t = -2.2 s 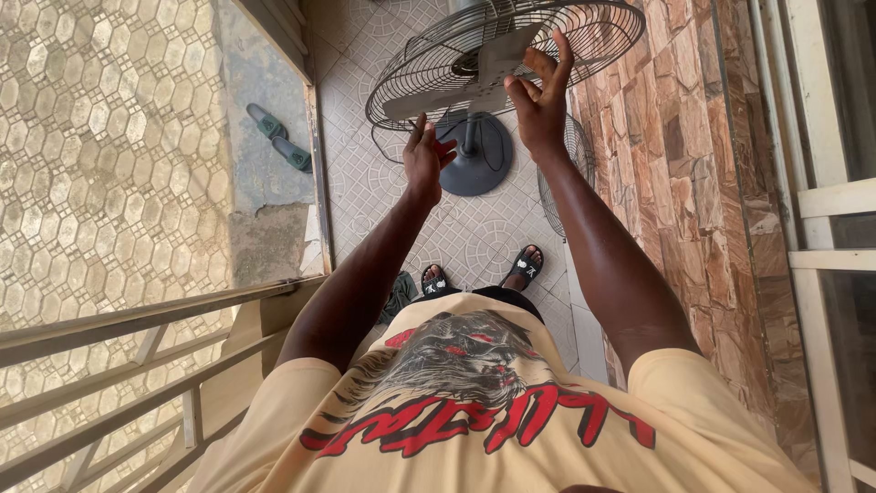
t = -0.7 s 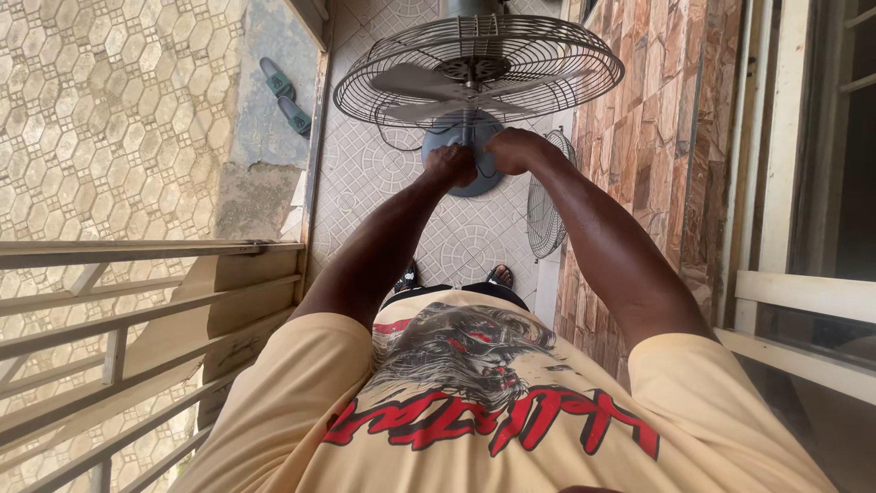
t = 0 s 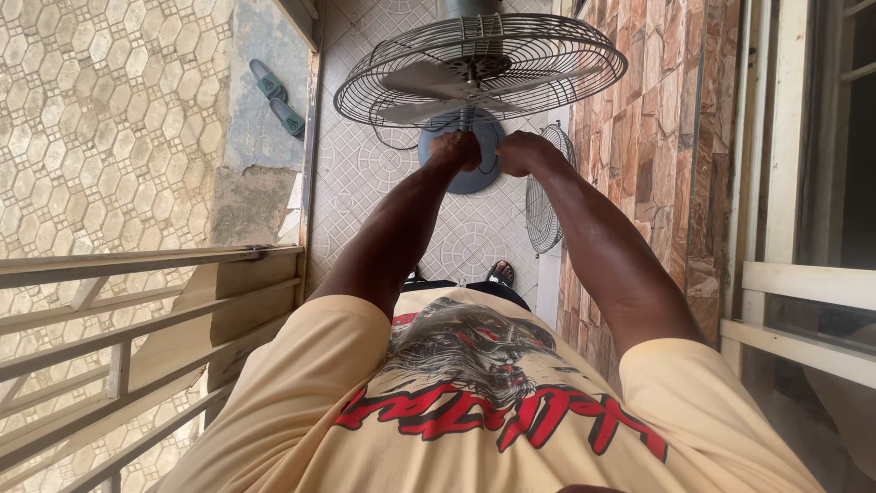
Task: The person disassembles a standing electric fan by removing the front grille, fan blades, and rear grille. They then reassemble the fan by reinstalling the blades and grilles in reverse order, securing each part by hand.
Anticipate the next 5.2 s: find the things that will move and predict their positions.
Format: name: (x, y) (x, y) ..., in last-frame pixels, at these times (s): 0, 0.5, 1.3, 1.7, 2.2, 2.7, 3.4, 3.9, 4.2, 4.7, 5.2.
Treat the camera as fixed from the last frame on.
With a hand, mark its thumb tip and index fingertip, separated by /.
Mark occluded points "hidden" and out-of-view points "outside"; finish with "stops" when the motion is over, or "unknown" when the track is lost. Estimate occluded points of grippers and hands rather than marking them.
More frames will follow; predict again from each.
red-handled screwdriver: hidden hidden (420, 129) (420, 129) (414, 124) (420, 124) (434, 176) hidden hidden hidden hidden
left hand: (464, 158)/(461, 151) (464, 163)/(470, 162) (416, 130)/(418, 119) (413, 131)/(415, 120) (409, 128)/(410, 118) (406, 122)/(411, 111) (434, 187)/(441, 183) (455, 174)/(456, 182) (467, 162)/(465, 171) (455, 161)/(453, 173) (460, 163)/(451, 175)
right hand: (516, 162)/(506, 159) (491, 152)/(486, 130) (490, 131)/(523, 93) (490, 122)/(511, 75) (499, 123)/(519, 85) (512, 133)/(510, 85) (473, 181)/(458, 155) (495, 174)/(487, 168) (510, 166)/(511, 166) (506, 172)/(508, 170) (499, 172)/(497, 173)

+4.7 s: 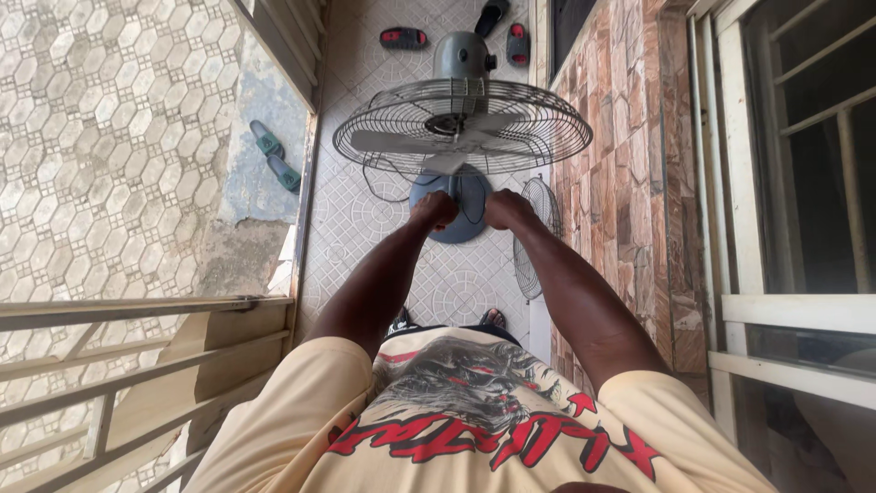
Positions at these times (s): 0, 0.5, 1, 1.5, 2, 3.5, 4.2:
front wire fan grille: (535, 233) (535, 233) (535, 233) (536, 229) (495, 253) (468, 171) (468, 161)
red-handled screwdriver: hidden hidden (431, 269) (442, 288) hidden (352, 128) (356, 116)
left hand: (448, 208)/(447, 219) (453, 210)/(444, 221) (436, 262)/(438, 267) (446, 281)/(446, 289) (488, 284)/(487, 268) (378, 123)/(367, 115) (377, 105)/(369, 102)
right hand: (496, 217)/(498, 215) (489, 218)/(488, 219) (539, 266)/(540, 257) (541, 236)/(550, 232) (511, 257)/(523, 273) (571, 168)/(602, 144) (565, 157)/(596, 139)

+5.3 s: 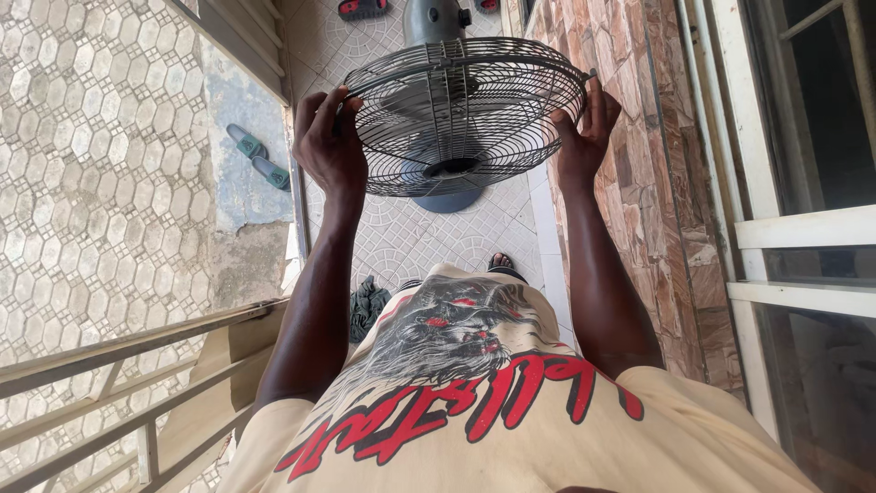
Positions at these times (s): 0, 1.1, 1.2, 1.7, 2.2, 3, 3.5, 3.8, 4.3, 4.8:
front wire fan grille: (458, 131) (468, 120) (468, 121) (463, 120) (446, 122) (450, 118) (440, 117) stops
red-handled screwdriver: (341, 112) (351, 131) (351, 132) (345, 134) (307, 164) hidden hidden hidden hidden hidden
left hand: (358, 96)/(345, 88) (368, 107)/(361, 109) (369, 108)/(360, 110) (366, 112)/(354, 114) (339, 150)/(302, 131) (306, 144)/(322, 132) (298, 130)/(312, 129) (294, 127)/(313, 134) (294, 128)/(306, 148) (290, 128)/(303, 145)
right hand: (554, 113)/(593, 78) (587, 59)/(586, 59) (587, 58)/(587, 56) (534, 123)/(574, 35) (526, 112)/(565, 43) (529, 114)/(571, 60) (520, 118)/(562, 58) (517, 120)/(559, 56) (515, 113)/(560, 63) (510, 117)/(556, 37)

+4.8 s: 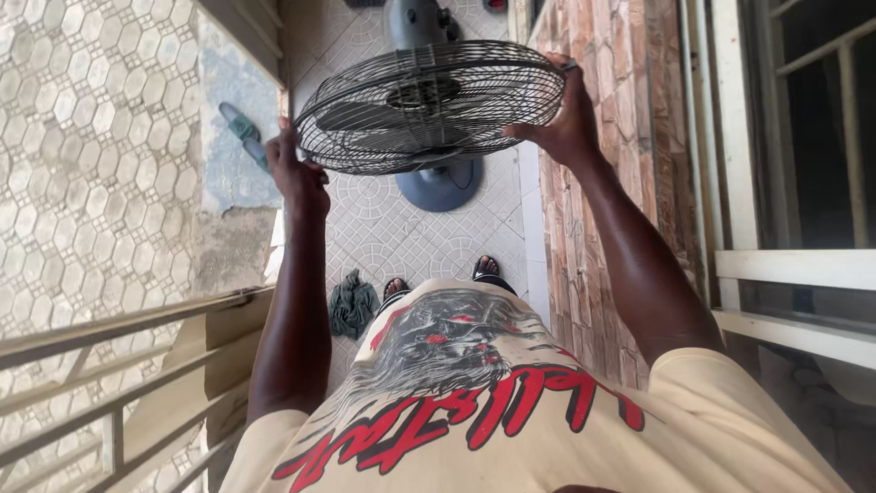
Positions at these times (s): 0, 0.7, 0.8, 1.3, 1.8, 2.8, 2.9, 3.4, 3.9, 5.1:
left hand: (279, 123)/(292, 141) (280, 117)/(293, 129) (280, 117)/(294, 132) (275, 121)/(296, 135) (277, 126)/(296, 140) (278, 135)/(288, 142) (282, 138)/(289, 140) (271, 138)/(270, 139) (277, 134)/(285, 143) (291, 152)/(300, 144)
right hand: (503, 131)/(555, 55) (505, 141)/(556, 65) (508, 140)/(560, 65) (632, 24)/(600, 15) outside/(539, 8) (552, 117)/(549, 96) (551, 117)/(547, 96) (542, 115)/(543, 109) (547, 107)/(543, 87) (535, 140)/(564, 72)

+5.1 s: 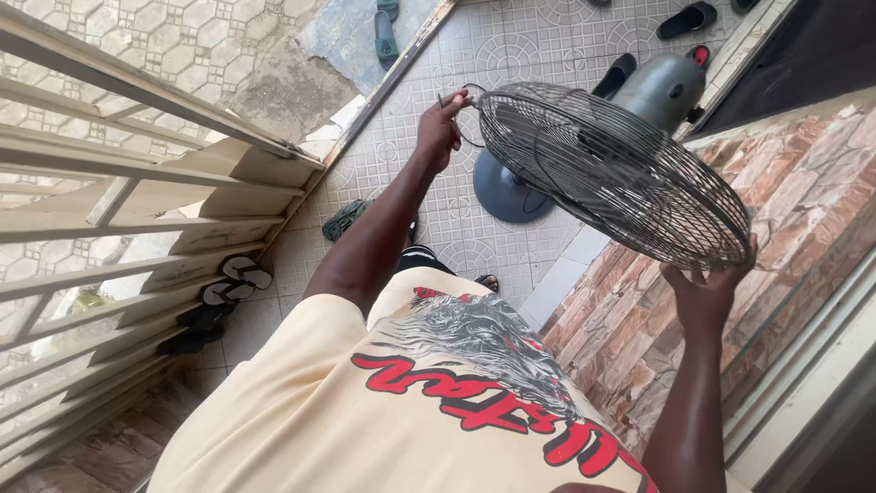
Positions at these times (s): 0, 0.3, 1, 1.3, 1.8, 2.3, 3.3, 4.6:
front wire fan grille: (602, 189) (602, 189) (595, 192) (601, 194) (603, 197) (594, 202) (587, 213) (565, 192)
red-handled screwdriver: (446, 110) (461, 118) (473, 128) (476, 123) (461, 37) (488, 78) hidden hidden
left hand: (458, 99)/(468, 96) (464, 92)/(486, 105) (480, 84)/(490, 96) (487, 84)/(499, 95) (472, 29)/(475, 54) (498, 66)/(496, 87) (506, 136)/(519, 136) (529, 160)/(542, 148)
right hand: (664, 269)/(740, 241) (673, 267)/(734, 234) (657, 268)/(702, 241) (659, 266)/(712, 242) (656, 261)/(714, 240) (647, 255)/(710, 242) (645, 253)/(693, 243) (651, 238)/(714, 238)

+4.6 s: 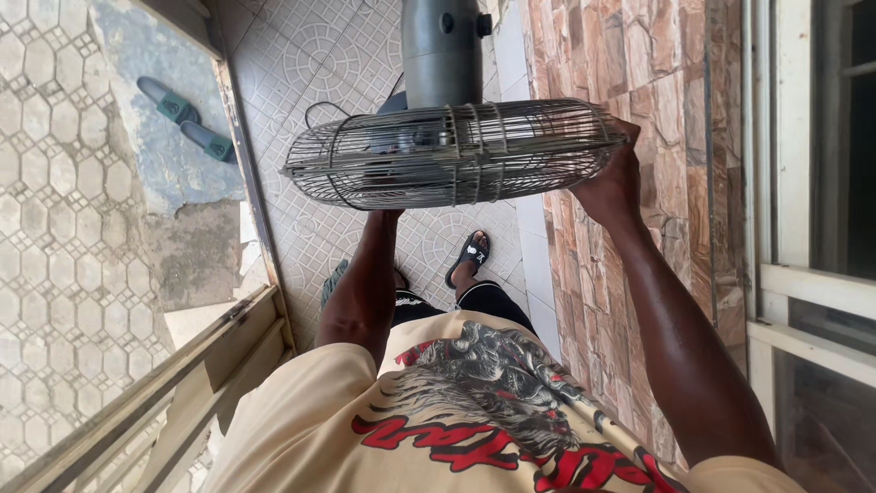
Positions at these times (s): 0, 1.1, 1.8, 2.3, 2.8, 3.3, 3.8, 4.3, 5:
front wire fan grille: (454, 175) (436, 191) (448, 184) (464, 163) (464, 191) (473, 171) (501, 172) (510, 188) (508, 191)
left hand: (403, 166)/(403, 145) (264, 157)/(315, 155) (269, 174)/(297, 168) (283, 169)/(297, 153) (281, 179)/(307, 187) (283, 178)/(310, 195) (328, 195)/(342, 196) (323, 197)/(333, 203) (325, 196)/(335, 210)
right hand: (555, 161)/(605, 115) (528, 136)/(516, 135) (539, 130)/(529, 128) (550, 126)/(524, 118) (530, 133)/(505, 126) (561, 130)/(539, 118) (633, 153)/(638, 109) (630, 172)/(671, 116) (634, 162)/(669, 111)

